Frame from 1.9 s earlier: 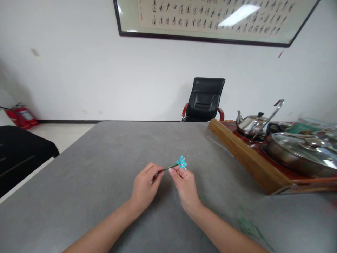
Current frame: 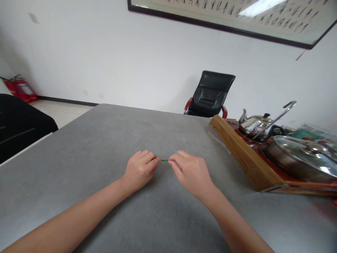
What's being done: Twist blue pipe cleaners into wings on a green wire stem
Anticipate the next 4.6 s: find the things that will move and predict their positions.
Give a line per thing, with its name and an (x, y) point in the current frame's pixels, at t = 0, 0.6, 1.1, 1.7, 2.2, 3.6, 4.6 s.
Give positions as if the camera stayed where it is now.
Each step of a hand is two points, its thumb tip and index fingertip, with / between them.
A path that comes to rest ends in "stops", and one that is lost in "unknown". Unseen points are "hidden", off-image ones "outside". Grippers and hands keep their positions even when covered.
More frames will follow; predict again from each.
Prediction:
blue flower on green wire stem: (166, 161) (169, 150) (180, 175) (175, 171) (171, 153) (177, 172) (173, 157)
thin green thread: hidden (233, 212) hidden hidden (231, 210) hidden (227, 205)
left hand: (157, 162)/(161, 161) (155, 158)/(158, 157) (158, 167)/(165, 169) (160, 167)/(164, 167) (154, 159)/(158, 157) (159, 166)/(164, 167) (157, 161)/(161, 161)

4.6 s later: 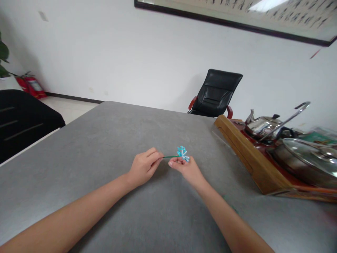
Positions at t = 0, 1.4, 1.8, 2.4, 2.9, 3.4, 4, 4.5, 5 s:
blue flower on green wire stem: (177, 156) (172, 158) (175, 151) (181, 166) (184, 179) (168, 160) (174, 151) (182, 170) (183, 178)
thin green thread: (232, 207) (229, 205) (228, 209) hidden hidden hidden (222, 202) hidden hidden
left hand: (161, 159)/(165, 159) (160, 159)/(163, 158) (159, 155)/(161, 155) (162, 161)/(167, 162) (164, 167)/(169, 169) (159, 160)/(164, 159) (159, 154)/(162, 155) (163, 163)/(168, 165) (165, 168)/(169, 170)
right hand: (170, 163)/(170, 166) (171, 165)/(170, 169) (170, 167)/(167, 169) (172, 162)/(171, 164) (175, 159)/(175, 161) (173, 162)/(170, 166) (170, 166)/(168, 169) (174, 159)/(174, 163) (176, 157)/(175, 160)

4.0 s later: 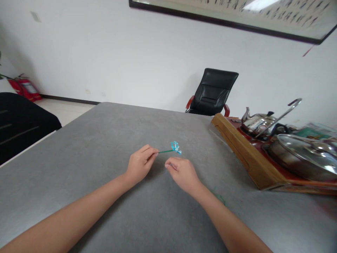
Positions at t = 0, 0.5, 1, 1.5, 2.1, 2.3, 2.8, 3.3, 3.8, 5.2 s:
blue flower on green wire stem: (172, 150) (179, 168) (181, 176) (175, 155) (174, 153) (175, 156) (182, 176) (181, 175) (172, 150) (166, 161)
left hand: (156, 154)/(160, 155) (161, 163)/(166, 164) (163, 167)/(166, 169) (157, 158)/(162, 157) (158, 156)/(161, 157) (158, 157)/(162, 158) (162, 166)/(167, 168) (162, 167)/(166, 168) (156, 155)/(160, 155) (158, 160)/(163, 160)
right hand: (168, 165)/(166, 168) (172, 158)/(172, 162) (174, 156)/(173, 159) (169, 165)/(167, 169) (169, 164)/(168, 169) (169, 163)/(169, 167) (172, 159)/(173, 161) (173, 156)/(173, 160) (166, 166)/(165, 170) (171, 159)/(169, 163)

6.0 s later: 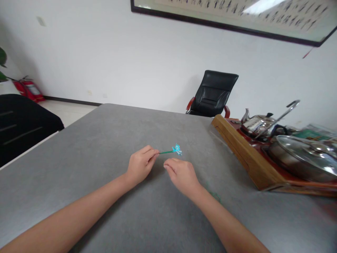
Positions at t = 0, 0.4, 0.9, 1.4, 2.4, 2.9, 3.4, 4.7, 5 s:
blue flower on green wire stem: (172, 151) (175, 158) (181, 178) (165, 160) (178, 163) (181, 177) (165, 160) (177, 172) (178, 175)
left hand: (157, 155)/(160, 155) (160, 158)/(164, 159) (163, 167)/(167, 169) (158, 159)/(163, 160) (163, 161)/(166, 164) (163, 166)/(167, 168) (159, 159)/(164, 159) (160, 166)/(164, 167) (159, 167)/(163, 169)
right hand: (167, 166)/(165, 169) (169, 162)/(168, 165) (173, 159)/(173, 161) (171, 160)/(167, 163) (171, 161)/(172, 164) (173, 157)/(173, 160) (170, 160)/(167, 163) (171, 159)/(172, 163) (170, 158)/(171, 161)

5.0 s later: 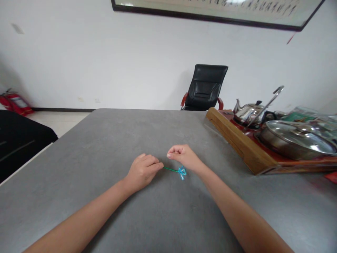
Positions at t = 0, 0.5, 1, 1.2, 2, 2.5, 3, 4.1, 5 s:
blue flower on green wire stem: (177, 171) (161, 158) (165, 150) (168, 153) (178, 176) (159, 160) (165, 150) (176, 174) (170, 154)
left hand: (158, 166)/(162, 167) (153, 160)/(158, 159) (152, 155)/(155, 155) (153, 158)/(157, 158) (160, 168)/(163, 168) (154, 160)/(158, 160) (151, 156)/(154, 154) (158, 166)/(162, 167) (152, 160)/(157, 158)
right hand: (168, 156)/(169, 158) (164, 162)/(163, 166) (165, 163)/(163, 167) (164, 162)/(163, 165) (166, 157)/(167, 160) (163, 161)/(162, 164) (162, 166)/(163, 170) (167, 157)/(167, 159) (163, 163)/(162, 167)

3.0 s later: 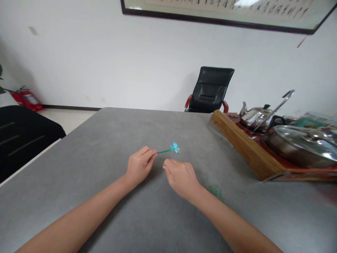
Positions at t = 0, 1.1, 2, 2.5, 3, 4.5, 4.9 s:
blue flower on green wire stem: (170, 150) (180, 175) (175, 154) (172, 152) (158, 136) (168, 146) (168, 146)
thin green thread: (214, 191) hidden (214, 186) (213, 187) hidden (222, 168) (222, 168)
left hand: (156, 155)/(158, 154) (163, 166)/(167, 167) (157, 159)/(161, 158) (162, 158)/(164, 159) (151, 145)/(152, 150) (162, 155)/(160, 160) (163, 156)/(158, 163)
right hand: (166, 166)/(167, 170) (172, 157)/(171, 160) (167, 163)/(166, 167) (168, 165)/(167, 168) (183, 170)/(180, 174) (161, 156)/(160, 156) (162, 157)/(162, 158)

